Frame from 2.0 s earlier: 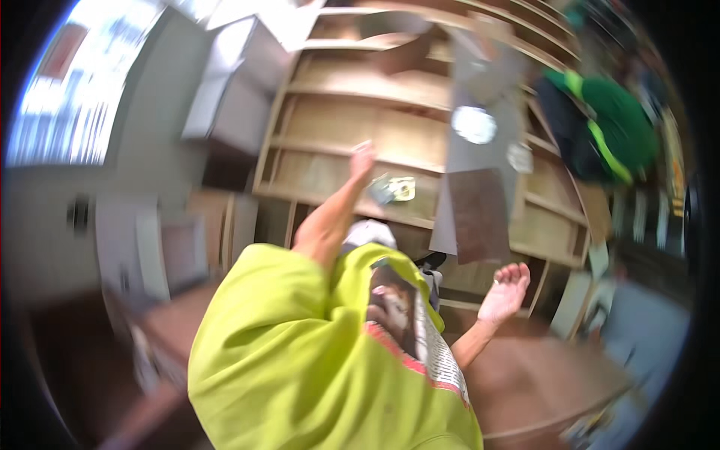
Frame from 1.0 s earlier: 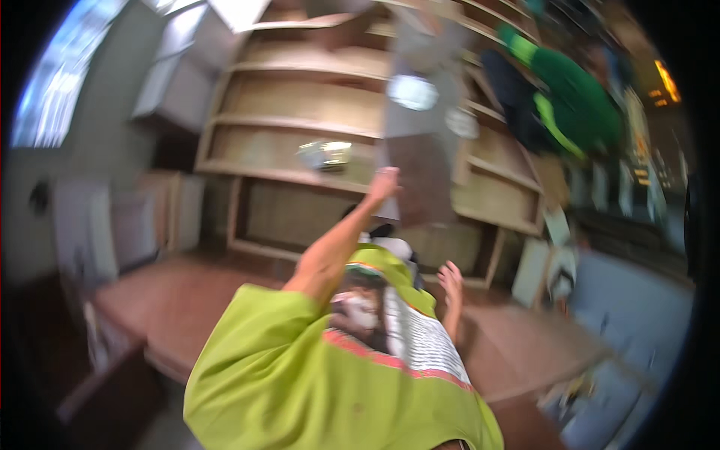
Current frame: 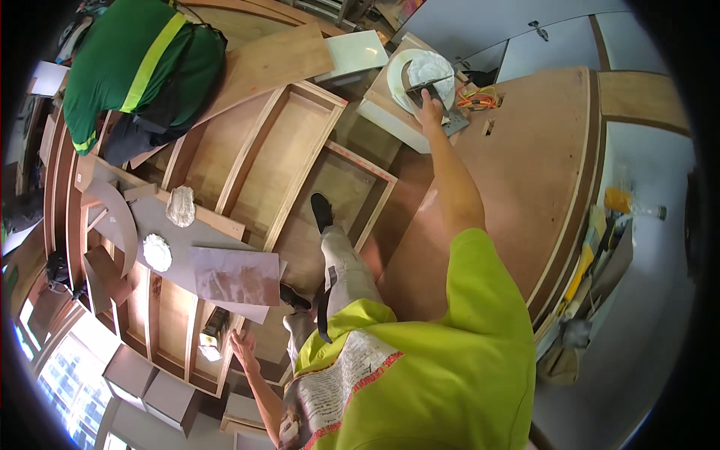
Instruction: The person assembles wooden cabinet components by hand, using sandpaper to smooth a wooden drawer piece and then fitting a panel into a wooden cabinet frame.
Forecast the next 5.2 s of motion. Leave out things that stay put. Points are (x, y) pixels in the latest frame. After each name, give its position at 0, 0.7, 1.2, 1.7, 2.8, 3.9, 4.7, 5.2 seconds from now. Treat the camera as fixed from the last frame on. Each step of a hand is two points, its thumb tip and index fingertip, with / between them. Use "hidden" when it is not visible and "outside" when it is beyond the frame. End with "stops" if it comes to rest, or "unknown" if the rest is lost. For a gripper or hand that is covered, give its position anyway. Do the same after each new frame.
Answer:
dark gray folded sandpaper sheets: (425, 94) (409, 69) (205, 399) (211, 426) outside outside (209, 422) (220, 420)
left hand: (233, 332)/(234, 329) (246, 275)/(246, 266) (197, 326)/(199, 304) (202, 397)/(197, 383) (228, 441)/(223, 433) (237, 423)/(239, 415) (229, 426)/(229, 419) (235, 423)/(234, 420)
right hand: (422, 92)/(425, 102) (423, 113)/(423, 110) (244, 308)/(237, 300) (175, 351)/(176, 340) (196, 437)/(214, 438) (217, 406)/(223, 404) (240, 402)/(240, 400) (241, 399)/(245, 398)

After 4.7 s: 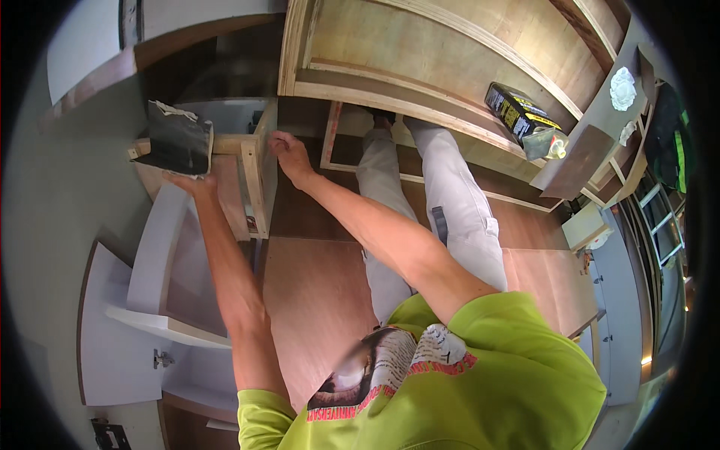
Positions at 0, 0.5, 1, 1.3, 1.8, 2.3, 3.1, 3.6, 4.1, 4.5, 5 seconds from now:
dark gray folded sandpaper sheets: (177, 141) (164, 148) (192, 76) (198, 85) (208, 91) stops
left hand: (162, 166)/(170, 144) (158, 159)/(155, 147) (201, 125)/(160, 115) (175, 106)/(179, 105) (194, 97)/(181, 106) (198, 92)/(184, 103) stops
right hand: (272, 144)/(267, 137) (247, 128)/(249, 133) (251, 132)/(252, 135) (266, 135)/(265, 141) (267, 134)/(266, 138) (270, 135)/(271, 132) (271, 140)/(270, 132) (275, 144)/(275, 139) (269, 135)/(268, 136) (267, 145)/(265, 140) (276, 133)/(274, 121)

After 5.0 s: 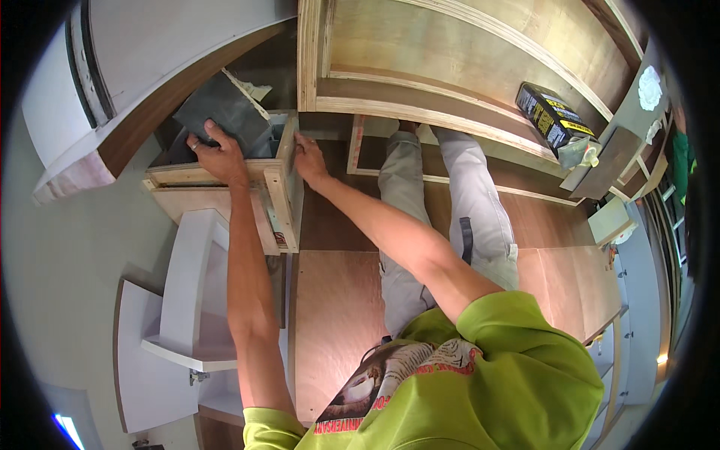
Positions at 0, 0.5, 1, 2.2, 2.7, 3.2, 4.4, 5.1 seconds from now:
dark gray folded sandpaper sheets: (223, 111) (230, 114) (232, 114) (234, 121) (232, 119) (231, 120) (237, 121) (226, 112)
right hand: (300, 147)/(295, 133) (302, 140)/(301, 122) (303, 132)/(299, 124) (300, 122)/(298, 129) (296, 122)/(300, 129) (298, 122)/(299, 129) (302, 133)/(298, 126) (303, 213)/(299, 190)

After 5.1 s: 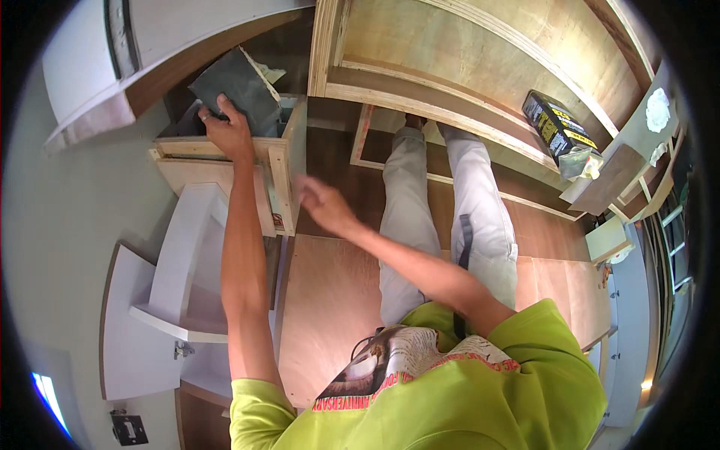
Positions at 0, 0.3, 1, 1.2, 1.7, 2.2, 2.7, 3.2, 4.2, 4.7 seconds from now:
dark gray folded sandpaper sheets: (237, 90) (220, 94) (365, 178) (363, 172) (290, 172) (288, 175) (285, 171) (284, 174) (286, 174) (295, 178)
left hand: (222, 94)/(210, 102) (199, 115)/(207, 111) (337, 168)/(338, 157) (337, 163)/(334, 149) (234, 93)/(233, 87) (235, 98)/(235, 91) stops
right hand: (303, 195)/(301, 172) (303, 139)/(310, 97) (369, 177)/(354, 161) (360, 181)/(354, 164) (279, 185)/(300, 159) (272, 182)/(297, 157) (268, 176)/(295, 153) (266, 181)/(296, 158) (273, 184)/(293, 163) (282, 186)/(289, 183)

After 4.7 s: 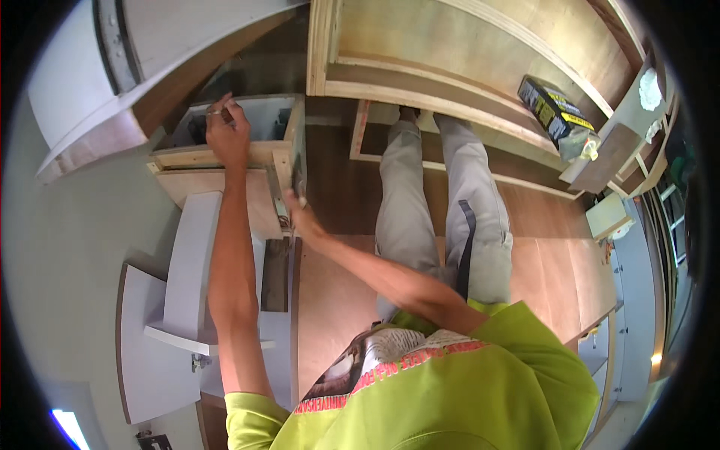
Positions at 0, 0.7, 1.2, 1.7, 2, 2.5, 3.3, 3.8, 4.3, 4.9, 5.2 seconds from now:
dark gray folded sandpaper sheets: (299, 178) (303, 152) (307, 112) (311, 108) (311, 110) (312, 144) (421, 157) (424, 178) (407, 183) (406, 185) (393, 179)
left hand: (233, 103)/(232, 98) (229, 105)/(229, 98) (226, 104)/(226, 96) (226, 104)/(225, 98) (225, 105)/(223, 98) (227, 101)/(223, 95) (347, 169)/(341, 153) (405, 191)/(390, 170) (401, 225)/(399, 194) (413, 200)/(406, 184) (407, 195)/(397, 177)
right hand: (288, 187)/(293, 184) (303, 147)/(295, 148) (302, 118)/(302, 121) (306, 115)/(299, 121) (304, 118)/(303, 125) (307, 137)/(304, 140) (438, 137)/(427, 142) (424, 158)/(425, 134) (421, 150)/(422, 153) (430, 172)/(434, 179) (421, 163)/(428, 172)

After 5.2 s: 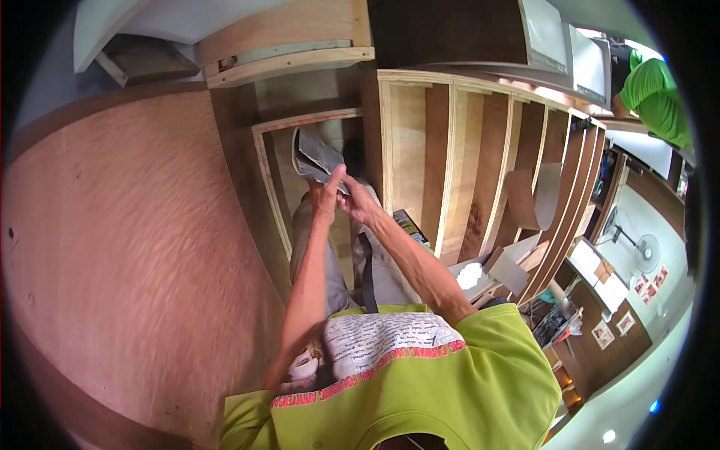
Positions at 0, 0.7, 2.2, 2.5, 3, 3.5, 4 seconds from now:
dark gray folded sandpaper sheets: (316, 157) (315, 165) (307, 148) (308, 145) (318, 120) (316, 135) (279, 143)
left hand: (337, 169)/(322, 160) (314, 168)/(302, 162) (306, 155)/(294, 152) (310, 147)/(300, 144) (321, 126)/(307, 123) (315, 140)/(302, 136) (278, 143)/(271, 138)
right hand: (343, 171)/(336, 182) (371, 119)/(374, 112) unknown

